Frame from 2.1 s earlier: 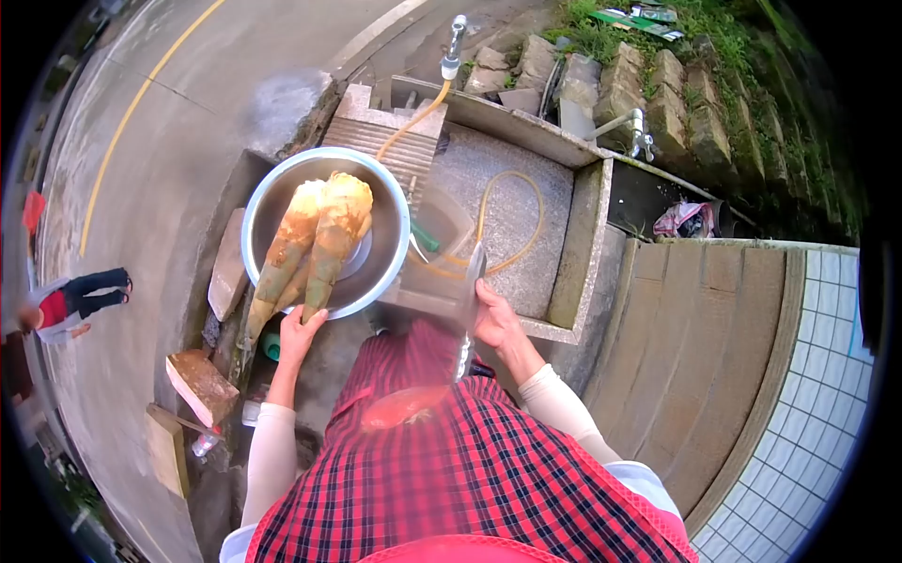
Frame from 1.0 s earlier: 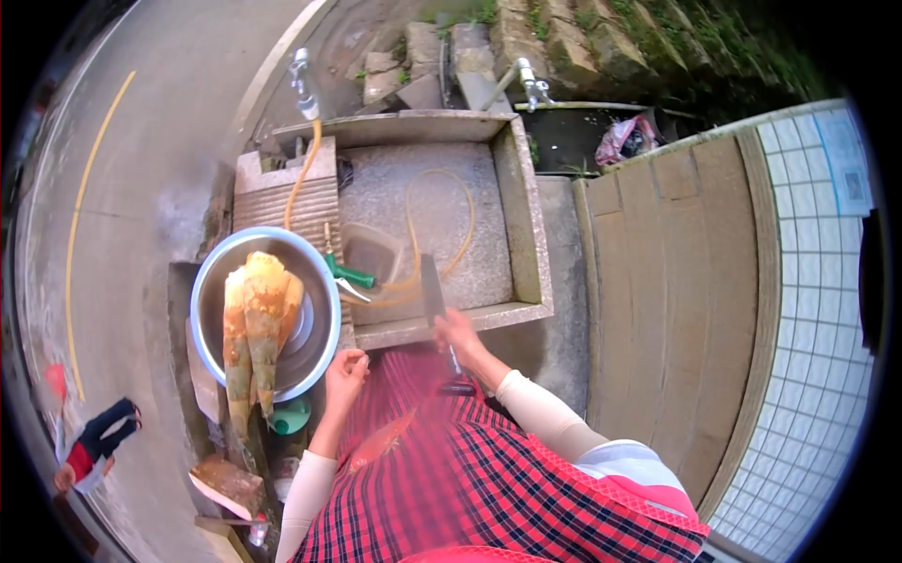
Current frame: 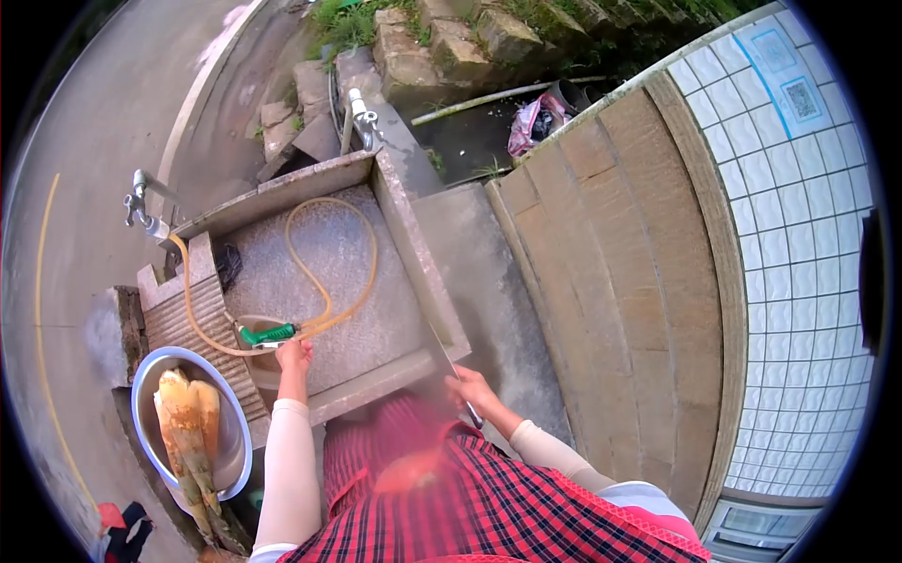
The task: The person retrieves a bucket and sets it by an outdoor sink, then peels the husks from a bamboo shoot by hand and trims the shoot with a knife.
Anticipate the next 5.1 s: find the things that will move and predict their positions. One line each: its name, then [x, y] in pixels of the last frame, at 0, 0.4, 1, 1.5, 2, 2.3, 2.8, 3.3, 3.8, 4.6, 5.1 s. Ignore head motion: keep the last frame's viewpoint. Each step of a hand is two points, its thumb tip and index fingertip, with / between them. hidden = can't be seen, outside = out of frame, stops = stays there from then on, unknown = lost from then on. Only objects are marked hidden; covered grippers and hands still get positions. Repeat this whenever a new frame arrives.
steel kitchen knife: [454, 373] [485, 382] [563, 356] [601, 287] [561, 154] [540, 160] hidden hidden hidden [491, 68] [473, 104]
gray bucket of husks: hidden hidden hidden hidden [566, 99] [566, 99] [566, 99] [566, 99] [567, 99] [589, 79] [580, 74]
left hand: [295, 332]/[297, 334] [291, 362]/[300, 374] [348, 372]/[343, 367] [482, 265]/[474, 262] [441, 88]/[435, 90] [435, 40]/[430, 43] [501, 51]/[498, 53] [554, 74]/[552, 76] [556, 94]/[553, 96] [582, 61]/[579, 63] [570, 51]/[575, 55]
right hand: [448, 380]/[442, 370] [481, 391]/[477, 385] [562, 364]/[563, 357] [601, 295]/[603, 294] [575, 167]/[574, 165] [554, 176]/[551, 177] [518, 148]/[517, 150] [532, 129]/[531, 130] [528, 104]/[527, 104] [492, 69]/[491, 69] [421, 79]/[418, 83]

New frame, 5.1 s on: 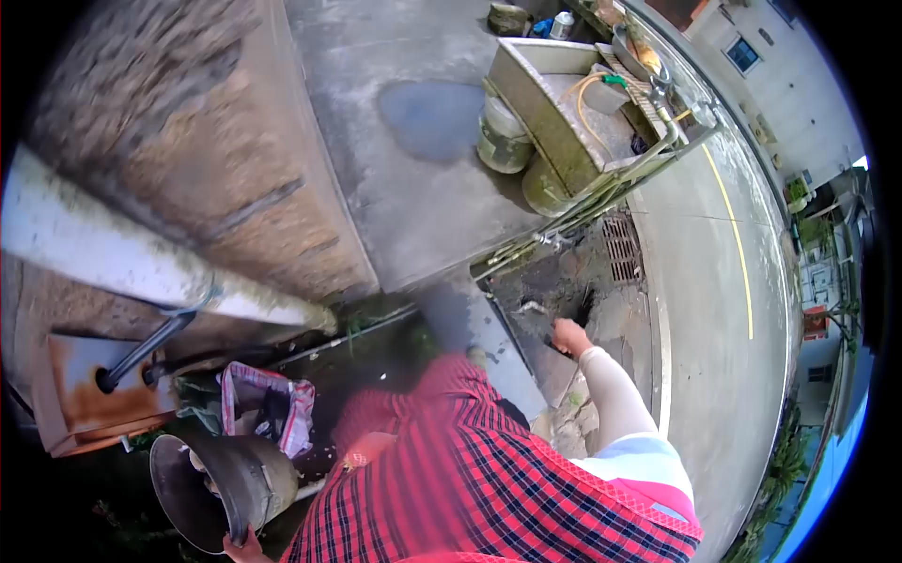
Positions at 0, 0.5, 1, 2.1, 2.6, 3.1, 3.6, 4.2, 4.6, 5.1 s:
steel kitchen knife: [491, 295] [525, 185] [488, 99] [524, 9] [559, 15] [565, 18] [531, 22] [535, 52] [575, 71] hidden
gray bucket of husks: [218, 490] [331, 403] hidden hidden hidden outside outside outside outside outside
orange hose with green nozzle: [584, 96] [584, 96] [584, 96] [584, 96] [584, 96] [584, 96] [584, 96] [584, 96] [584, 96] [618, 93]
left hand: [251, 536]/[235, 529] [323, 381]/[322, 386] [398, 137]/[394, 147] [345, 23]/[344, 31] outside outside outside outside outside outside
right hand: [557, 345]/[557, 343] [538, 194]/[536, 192] [502, 110]/[503, 111] outside [577, 8]/[579, 10] [561, 18]/[564, 21] [519, 17]/[520, 22] [520, 45]/[524, 51] [564, 68]/[566, 72] [624, 94]/[620, 99]

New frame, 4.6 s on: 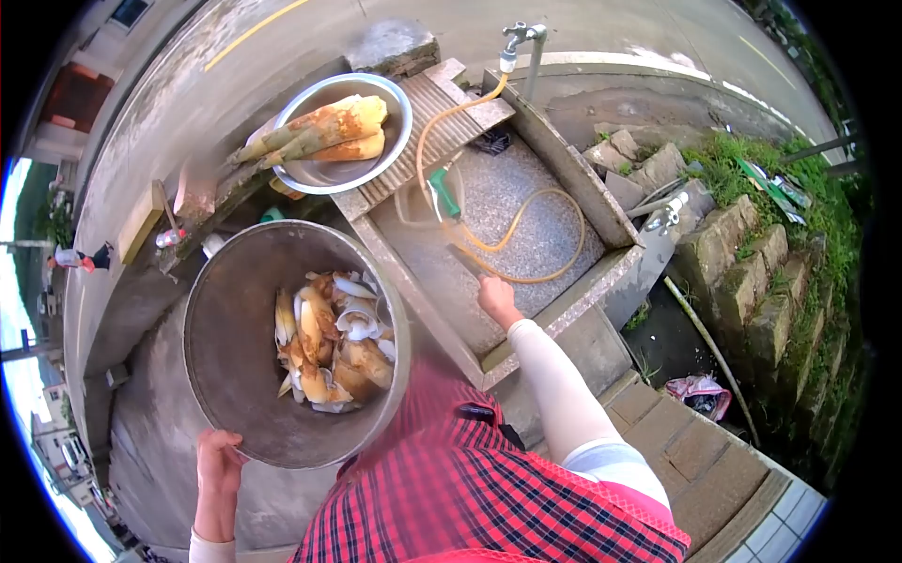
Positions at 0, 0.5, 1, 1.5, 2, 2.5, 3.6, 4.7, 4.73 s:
steel kitchen knife: [471, 267] hidden hidden hidden [578, 371] hidden [593, 352] [553, 390] [553, 389]
gray bucket of husks: [296, 343] [289, 347] [467, 261] [544, 267] [508, 283] [456, 283] [514, 289] stops
translucent plastic tub: [427, 196] [427, 196] [427, 196] [427, 196] [427, 196] hidden [431, 197] [392, 216] [385, 221]
orange hose with green nozzle: [476, 242] [521, 208] [475, 188] stops
left hand: [233, 439]/[226, 431] [237, 446]/[230, 441] [368, 343]/[365, 330] [481, 309]/[464, 300] [440, 335]/[435, 320] [393, 356]/[386, 332] [403, 224]/[395, 226] [369, 239]/[370, 245] [364, 248]/[365, 254]
right hand: [485, 290]/[481, 284] [530, 201]/[535, 206] [556, 230]/[557, 237] [601, 326]/[596, 323] [570, 346]/[570, 333] [538, 280]/[535, 278] [585, 374]/[586, 374] [551, 407]/[555, 401] [552, 407]/[555, 402]

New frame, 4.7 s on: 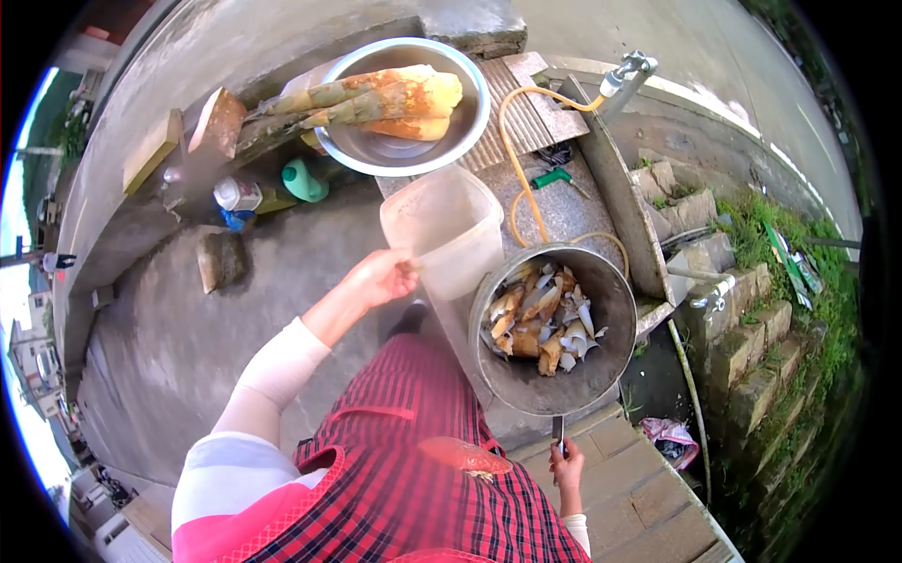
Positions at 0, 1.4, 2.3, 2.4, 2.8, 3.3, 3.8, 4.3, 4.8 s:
steel kitchen knife: [558, 428] hidden [298, 354] [298, 321] [380, 227] [481, 146] [463, 131] [409, 70] [397, 68]
round metal basin: [402, 107] [402, 107] [402, 107] [402, 107] [402, 107] [399, 104] [399, 111] [351, 71] [342, 69]
translucent plastic tub: [443, 229] [134, 216] [179, 142] [172, 138] stops
large bamboo shoot: [392, 101] [392, 101] [392, 101] [392, 101] [392, 101] [396, 102] [401, 114] [352, 76] [339, 74]
left hand: [413, 258]/[413, 265] [130, 248]/[132, 246] [156, 164]/[155, 163] [131, 150]/[134, 151] [232, 131]/[236, 116] [325, 60]/[325, 55] [346, 75]/[343, 72] [300, 53]/[299, 53] [295, 55]/[294, 55]
right hand: [554, 445]/[557, 440] [340, 356]/[354, 352] [283, 369]/[302, 364] [278, 341]/[299, 337] [352, 258]/[373, 254] [451, 157]/[460, 160] [440, 143]/[445, 146] [383, 90]/[386, 91] [372, 85]/[376, 86]

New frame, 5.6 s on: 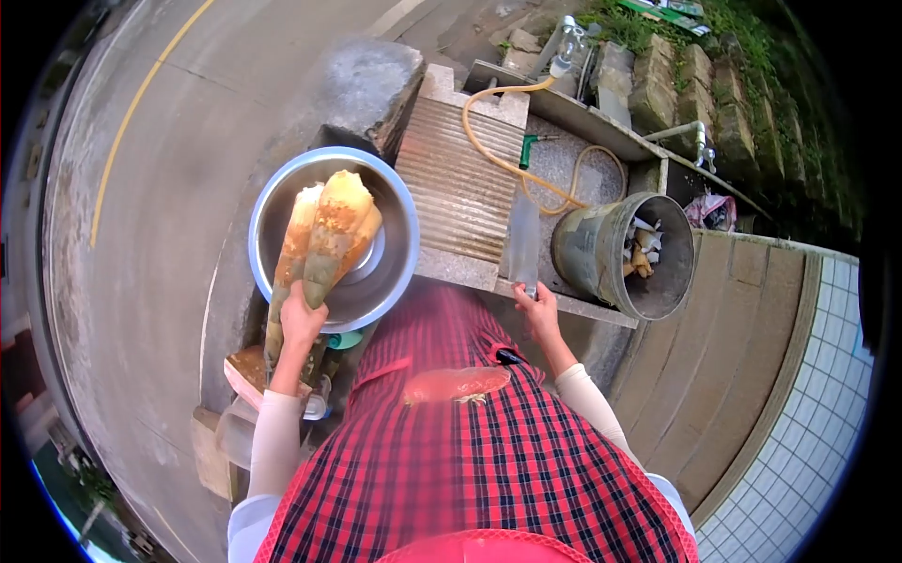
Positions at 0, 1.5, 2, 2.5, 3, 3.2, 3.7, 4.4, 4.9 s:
steel kitchen knife: [524, 251] [669, 338] [699, 298] [701, 280] [695, 283] [693, 287] [686, 299] [663, 310] [680, 302]
large bamboo shoot: [335, 235] [638, 282] [635, 292] stops
left hand: [318, 303]/[305, 286] [625, 326]/[618, 320] [616, 347]/[612, 338] [627, 348]/[622, 339] [623, 350]/[619, 340] [622, 349]/[618, 340] [621, 351]/[618, 342] [635, 345]/[623, 346] [632, 318]/[615, 345]
right hand: [515, 288]/[517, 286] [659, 354]/[651, 353] [690, 314]/[687, 314] [693, 294]/[689, 293] [688, 292]/[684, 300] [686, 297]/[682, 305] [675, 310]/[672, 317] [649, 323]/[647, 329] [671, 310]/[666, 315]

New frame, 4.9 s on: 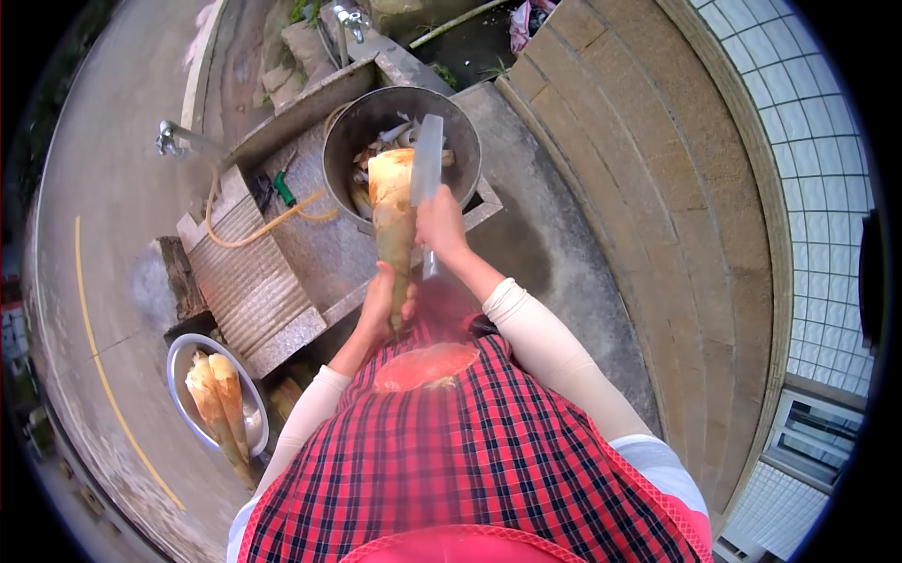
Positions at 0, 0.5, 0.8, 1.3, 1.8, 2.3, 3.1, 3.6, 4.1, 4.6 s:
steel kitchen knife: [427, 177] [420, 164] [422, 155] [421, 150] [420, 146] [419, 145] [416, 183] [424, 195] [425, 218] [427, 218]
left hand: [378, 260]/[408, 288] [372, 259]/[404, 282] [381, 259]/[404, 277] [379, 259]/[402, 277] [380, 259]/[404, 276] [381, 259]/[405, 276] [388, 256]/[410, 275] [388, 252]/[414, 272] [387, 249]/[413, 276] [391, 245]/[415, 274]
right hand: [423, 197]/[429, 205] [421, 183]/[426, 194] [421, 171]/[426, 181] [426, 169]/[422, 173] [421, 164]/[423, 171] [421, 163]/[423, 172] [417, 204]/[425, 212] [423, 217]/[429, 225] [427, 243]/[429, 249] [428, 241]/[431, 250]

